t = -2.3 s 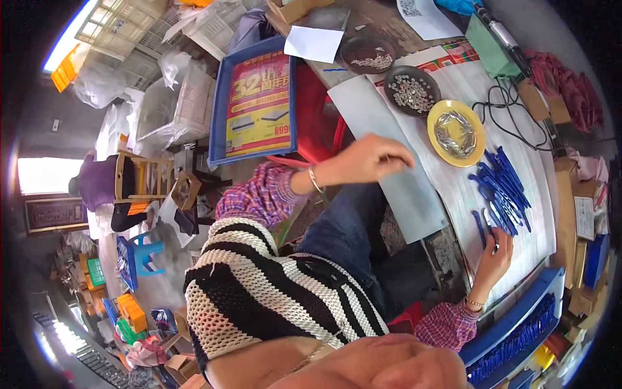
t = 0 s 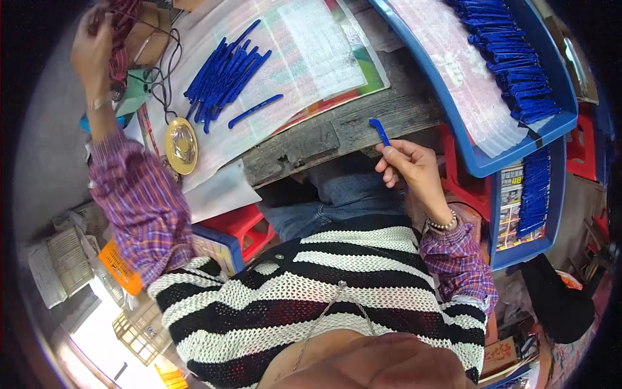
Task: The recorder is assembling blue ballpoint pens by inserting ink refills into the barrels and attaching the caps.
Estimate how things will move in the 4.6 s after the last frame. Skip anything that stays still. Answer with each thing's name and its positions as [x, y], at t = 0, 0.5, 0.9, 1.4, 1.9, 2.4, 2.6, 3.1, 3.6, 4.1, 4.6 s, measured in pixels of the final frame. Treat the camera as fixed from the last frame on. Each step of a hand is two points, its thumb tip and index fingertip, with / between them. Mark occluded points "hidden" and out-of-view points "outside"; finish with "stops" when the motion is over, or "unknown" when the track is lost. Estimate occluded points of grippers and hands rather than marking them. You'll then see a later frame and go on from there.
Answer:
blue plastic pen barrel: [387, 145] [389, 153] [391, 160] [390, 151] [396, 159] [395, 159] [394, 159] [391, 157] [388, 153] [388, 171] [389, 168]
red-handled screwdriver: hidden hidden hidden [318, 109] [331, 161] [337, 157] [336, 156] [333, 152] [331, 147] [348, 138] [366, 129]
right hand: [386, 150]/[377, 150] [382, 150]/[373, 149] [383, 145]/[374, 147] [387, 150]/[376, 147] [401, 145]/[386, 149] [399, 146]/[385, 152] [399, 146]/[384, 153] [391, 150]/[380, 154] [385, 148]/[375, 150] stops

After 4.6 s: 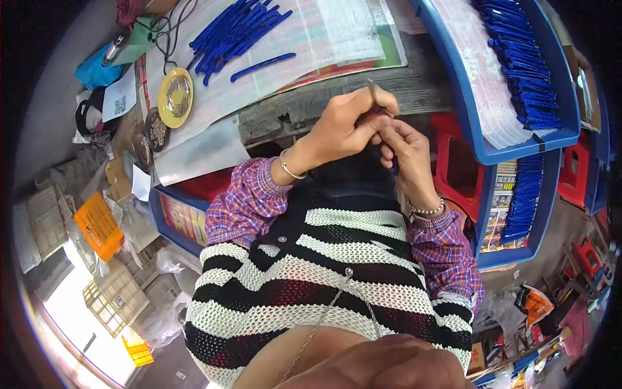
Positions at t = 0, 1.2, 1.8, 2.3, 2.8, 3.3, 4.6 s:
blue plastic pen barrel: [390, 144] [386, 136] [384, 137] [367, 132] [373, 125] [367, 130] [361, 140]
red-handled screwdriver: [374, 99] [289, 104] [325, 129] [290, 80] [277, 84] [242, 49] hidden
left hand: [383, 118]/[388, 109] [322, 132]/[327, 117] [335, 137]/[341, 124] [285, 114]/[282, 90] [270, 105]/[271, 80] [231, 67]/[232, 49] unknown
right hand: [383, 126]/[374, 124] [385, 133]/[383, 120] [378, 135]/[380, 129] [365, 131]/[364, 123] [369, 127]/[369, 120] [366, 129]/[363, 123] [362, 141]/[357, 136]

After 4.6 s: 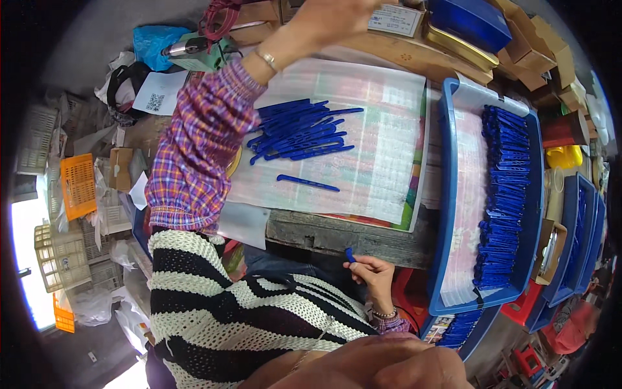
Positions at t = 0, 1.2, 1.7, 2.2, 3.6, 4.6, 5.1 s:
blue plastic pen barrel: [354, 263] [356, 263] [365, 256] [376, 243] [297, 252] [302, 261] [321, 256]
left hand: [368, 13]/[385, 4] [402, 87]/[410, 84] [412, 124]/[414, 118] [357, 226]/[369, 221] [291, 270]/[294, 262] [287, 269]/[291, 261] [302, 254]/[308, 250]
right hand: [354, 264]/[351, 258] [356, 266]/[354, 260] [365, 262]/[364, 253] [375, 250]/[374, 243] [302, 250]/[301, 242] [302, 259]/[301, 252] [322, 251]/[322, 240]

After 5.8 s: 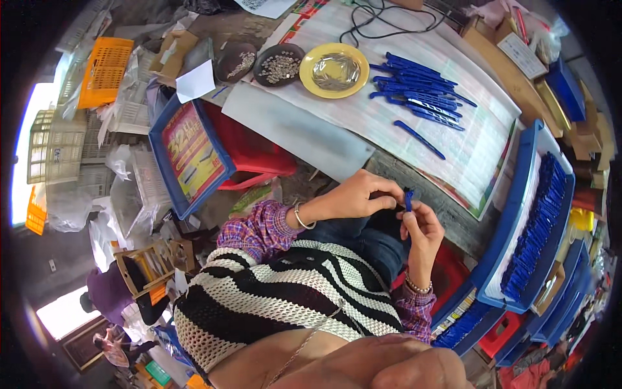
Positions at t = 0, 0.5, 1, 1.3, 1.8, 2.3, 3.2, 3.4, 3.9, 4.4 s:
blue plastic pen barrel: [408, 211] [403, 207] [399, 202] [405, 205] [414, 207] [419, 208] [418, 221] [414, 223] [411, 219] [409, 219]
left hand: [393, 204]/[400, 198] [382, 170]/[389, 165] [327, 83]/[331, 76] [335, 79]/[339, 72] [335, 83]/[339, 75] [362, 122]/[368, 118] [396, 185]/[406, 183] [403, 196]/[410, 193] stops

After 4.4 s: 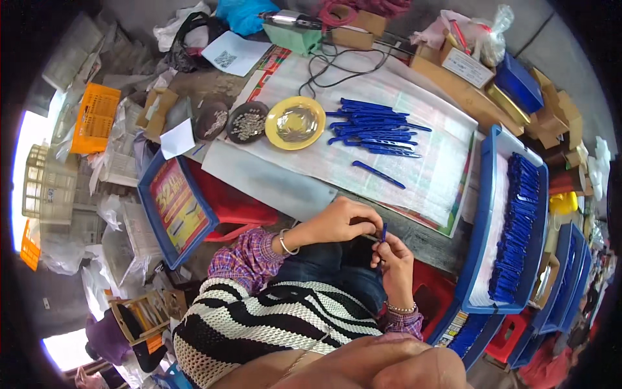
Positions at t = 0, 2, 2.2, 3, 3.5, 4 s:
blue plastic pen barrel: [381, 247] [390, 237] [389, 237] [416, 262] stops
left hand: [374, 229]/[380, 225] [448, 34]/[446, 28] [421, 65]/[424, 57] [372, 238]/[393, 236] [376, 240]/[398, 241] [389, 237]/[409, 240]
right hand: [384, 242]/[380, 234] [388, 240]/[383, 233] [391, 237]/[385, 232] [416, 264]/[413, 259] [417, 264]/[419, 262] [416, 266]/[419, 264]

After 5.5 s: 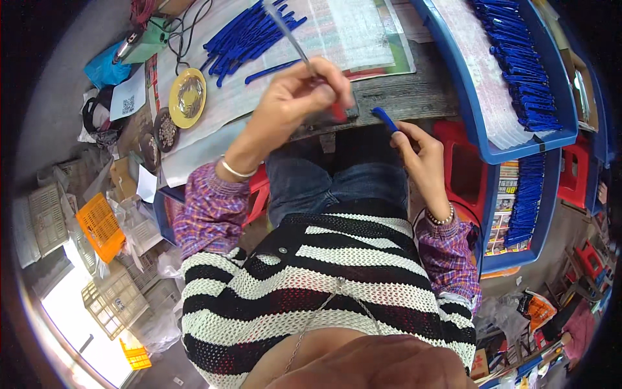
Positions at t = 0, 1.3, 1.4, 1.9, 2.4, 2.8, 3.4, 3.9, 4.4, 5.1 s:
blue plastic pen barrel: [396, 131] [393, 141] [394, 144] [401, 136] [388, 139] [386, 139] [378, 138] [352, 136] [358, 143] [333, 107]
red-handled screwdriver: [306, 60] [355, 90] [335, 77] [362, 88] [356, 90] [354, 89] [354, 89] [316, 97] [323, 103] [286, 92]
left hand: [342, 97]/[349, 90] [386, 115]/[391, 106] [377, 106]/[382, 98] [383, 120]/[382, 107] [381, 126]/[377, 105] [377, 126]/[375, 103] [371, 128]/[371, 111] [345, 132]/[341, 112] [346, 132]/[344, 114] [306, 118]/[303, 106]
right hand: [396, 134]/[393, 126] [390, 132]/[379, 132] [395, 133]/[380, 136] [399, 135]/[407, 149] [394, 131]/[387, 150] [392, 133]/[380, 148] [382, 133]/[371, 140] [359, 139]/[352, 134] [365, 138]/[353, 143] [332, 116]/[332, 103]

